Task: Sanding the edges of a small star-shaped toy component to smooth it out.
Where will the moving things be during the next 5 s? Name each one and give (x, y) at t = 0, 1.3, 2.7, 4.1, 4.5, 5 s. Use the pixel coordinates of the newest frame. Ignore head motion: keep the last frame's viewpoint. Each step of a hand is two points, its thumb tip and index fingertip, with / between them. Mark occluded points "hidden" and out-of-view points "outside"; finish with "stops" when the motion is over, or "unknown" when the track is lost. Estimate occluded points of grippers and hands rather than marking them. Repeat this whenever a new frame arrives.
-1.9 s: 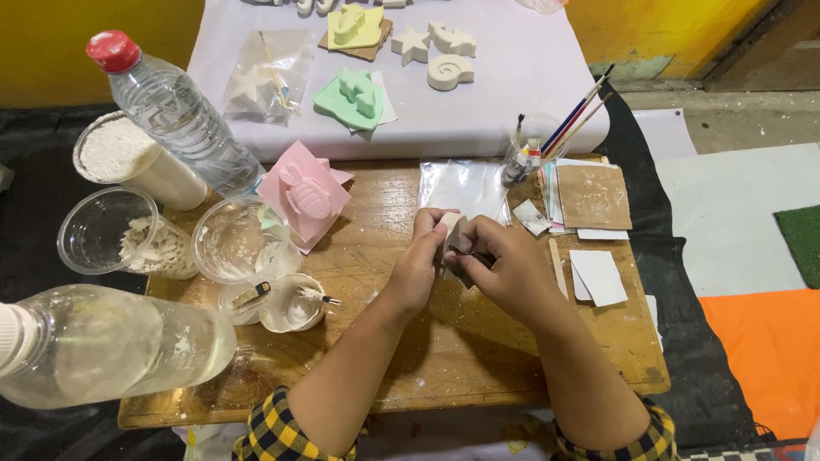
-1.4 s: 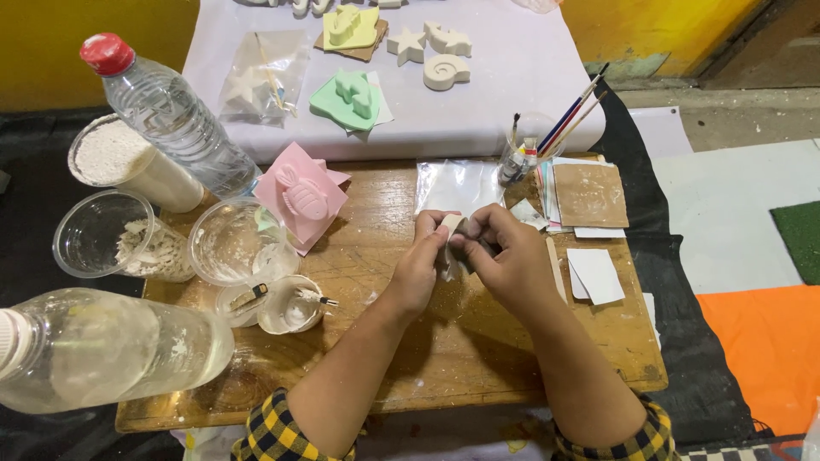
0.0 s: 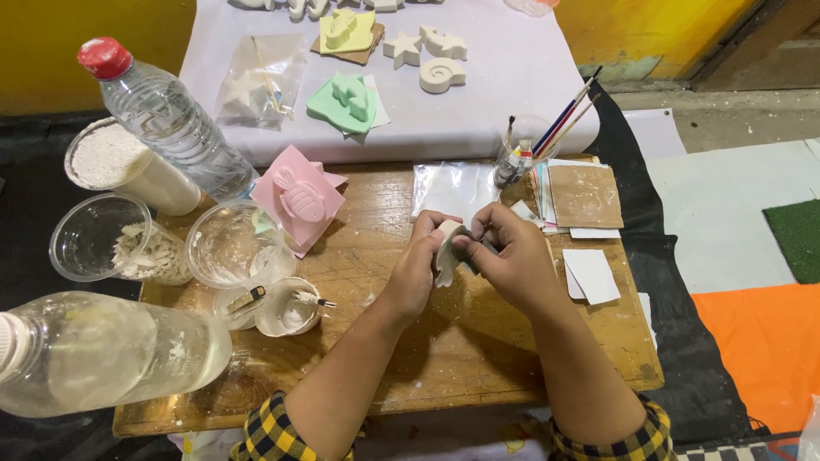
white plaster fish figure: (447, 248) (441, 239) (442, 247) (399, 229) (409, 224) (407, 215)
left hand: (439, 231)/(459, 222) (434, 230)/(450, 219) (432, 233)/(450, 218) (374, 215)/(401, 200) (383, 209)/(417, 180) (382, 204)/(406, 178)
right hand: (453, 241)/(472, 241) (449, 258)/(461, 253) (459, 242)/(476, 242) (419, 308)/(393, 253) (400, 289)/(399, 231) (409, 267)/(423, 221)

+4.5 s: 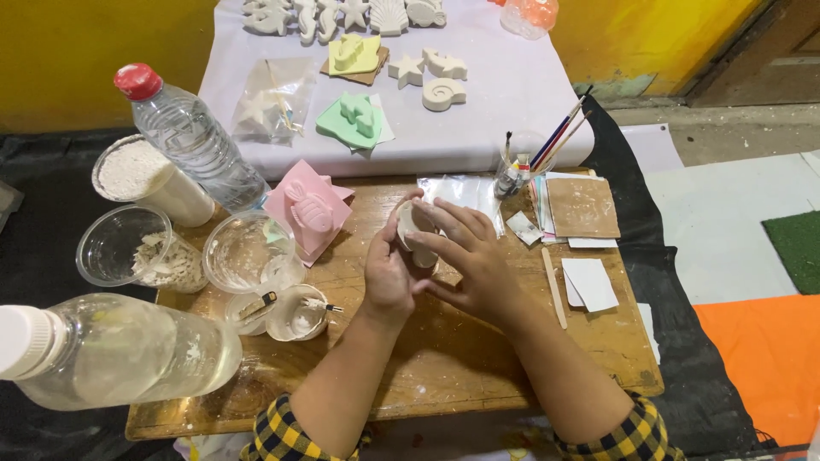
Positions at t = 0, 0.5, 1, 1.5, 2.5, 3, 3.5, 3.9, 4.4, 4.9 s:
white plaster fish figure: (414, 230) (411, 222) (403, 224) (431, 226) (416, 227) (426, 226) (418, 230) stops
left hand: (389, 216)/(421, 190) (388, 211)/(411, 188) (398, 211)/(385, 204) (464, 241)/(432, 204) (419, 212)/(411, 200) (453, 236)/(430, 200) (409, 214)/(405, 205) (415, 217)/(403, 205) (434, 231)/(407, 209) (396, 208)/(404, 208)
right hand: (405, 292)/(405, 237) (414, 270)/(426, 227) (435, 247)/(434, 248) (434, 253)/(447, 244) (431, 257)/(442, 235) (448, 252)/(451, 246) (427, 261)/(431, 233) (450, 241)/(450, 252) (452, 242)/(451, 247) (432, 254)/(428, 243)

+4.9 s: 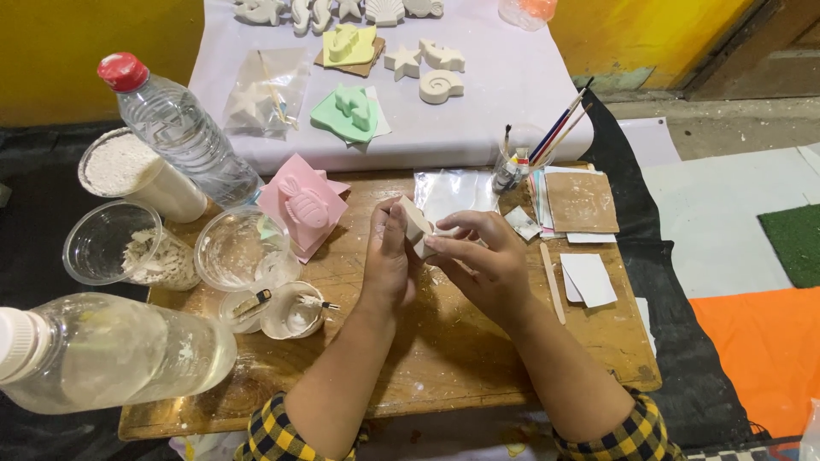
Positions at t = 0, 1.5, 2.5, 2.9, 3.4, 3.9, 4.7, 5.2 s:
white plaster fish figure: (415, 227) (414, 239) (409, 235) (393, 235) (387, 228) (407, 230) stops
left hand: (393, 203)/(401, 203) (388, 210)/(437, 191) (379, 219)/(410, 187) (382, 243)/(372, 204) (356, 226)/(365, 197) (375, 212)/(404, 194) (384, 209)/(422, 197) (380, 212)/(403, 195)
right hand: (429, 250)/(425, 239) (420, 300)/(405, 281) (421, 270)/(427, 263) (416, 265)/(424, 264) (423, 262)/(428, 264) (415, 266)/(421, 262) (431, 267)/(434, 266) (423, 261)/(429, 264)

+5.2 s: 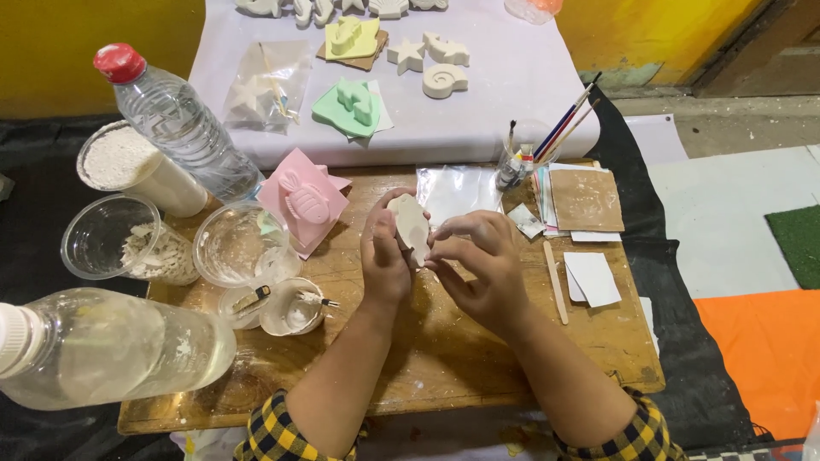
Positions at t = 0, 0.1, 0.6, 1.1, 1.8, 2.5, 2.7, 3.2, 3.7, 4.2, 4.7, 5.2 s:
white plaster fish figure: (410, 227) (409, 228) (425, 238) (424, 240) (417, 241) (433, 259) (436, 263) (451, 256) (451, 242) stops
left hand: (381, 207)/(405, 190) (380, 207)/(406, 190) (403, 208)/(444, 216) (410, 205)/(452, 218) (403, 210)/(449, 209) (425, 227)/(473, 222) (424, 226)/(474, 213) (441, 238)/(451, 226) (463, 250)/(454, 223) (478, 264)/(451, 219) (480, 256)/(449, 216) (470, 245)/(451, 220)
right hand: (424, 258)/(430, 261) (427, 255)/(433, 260) (433, 249)/(428, 251) (451, 238)/(449, 244) (463, 257)/(460, 260) (488, 236)/(484, 238) (504, 229)/(491, 248) (459, 241)/(469, 237) (460, 241)/(463, 223) (468, 236)/(475, 214) (461, 238)/(479, 195) (452, 238)/(475, 201)

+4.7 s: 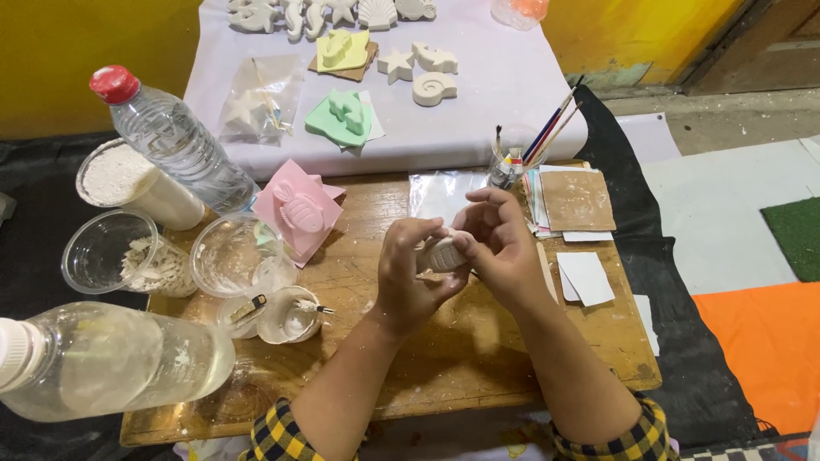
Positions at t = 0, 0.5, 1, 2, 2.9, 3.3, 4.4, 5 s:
white plaster fish figure: (443, 254) (443, 250) (411, 229) (408, 230) (392, 226) (403, 221) (405, 223) (432, 224)
left hand: (472, 257)/(439, 218) (462, 247)/(441, 223) (398, 211)/(402, 195) (372, 212)/(421, 197) (356, 208)/(401, 194) (360, 213)/(408, 192) (360, 210)/(410, 190) (425, 221)/(428, 203)
right hand: (453, 240)/(468, 197) (443, 240)/(465, 203) (480, 218)/(473, 235) (432, 307)/(414, 222) (430, 277)/(418, 250) (418, 257)/(447, 214) (429, 260)/(431, 255) (461, 228)/(478, 186)

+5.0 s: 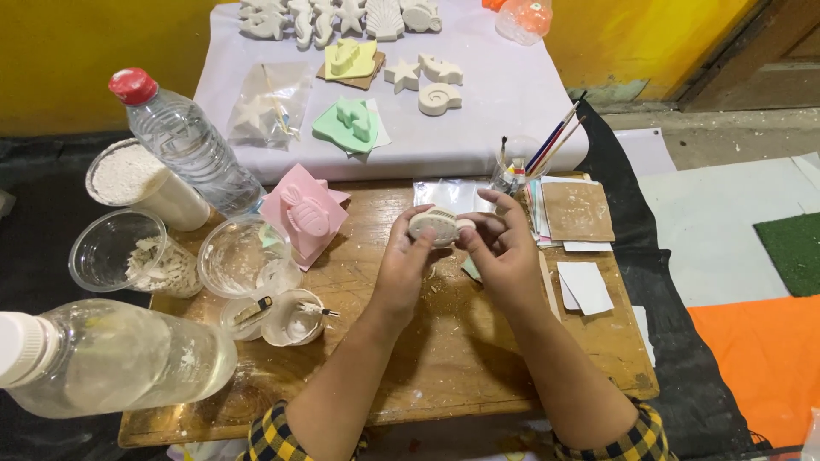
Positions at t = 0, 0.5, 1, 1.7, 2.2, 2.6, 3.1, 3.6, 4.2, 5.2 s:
white plaster fish figure: (438, 228) (442, 222) (442, 239) (420, 233) (413, 231) (435, 243) (424, 225) (418, 221) (442, 229) (423, 85)
left hand: (431, 225)/(434, 207) (427, 226)/(423, 196) (420, 225)/(433, 199) (395, 214)/(421, 196) (388, 214)/(415, 195) (413, 223)/(435, 205) (408, 220)/(396, 224) (406, 214)/(399, 207) (418, 217)/(414, 208) (430, 251)/(417, 229)
right hand: (467, 233)/(484, 191) (497, 215)/(496, 205) (462, 250)/(465, 220) (491, 299)/(464, 213) (490, 229)/(491, 213) (441, 257)/(451, 218) (424, 255)/(452, 206) (457, 236)/(465, 202) (437, 247)/(458, 200) (426, 86)/(419, 44)

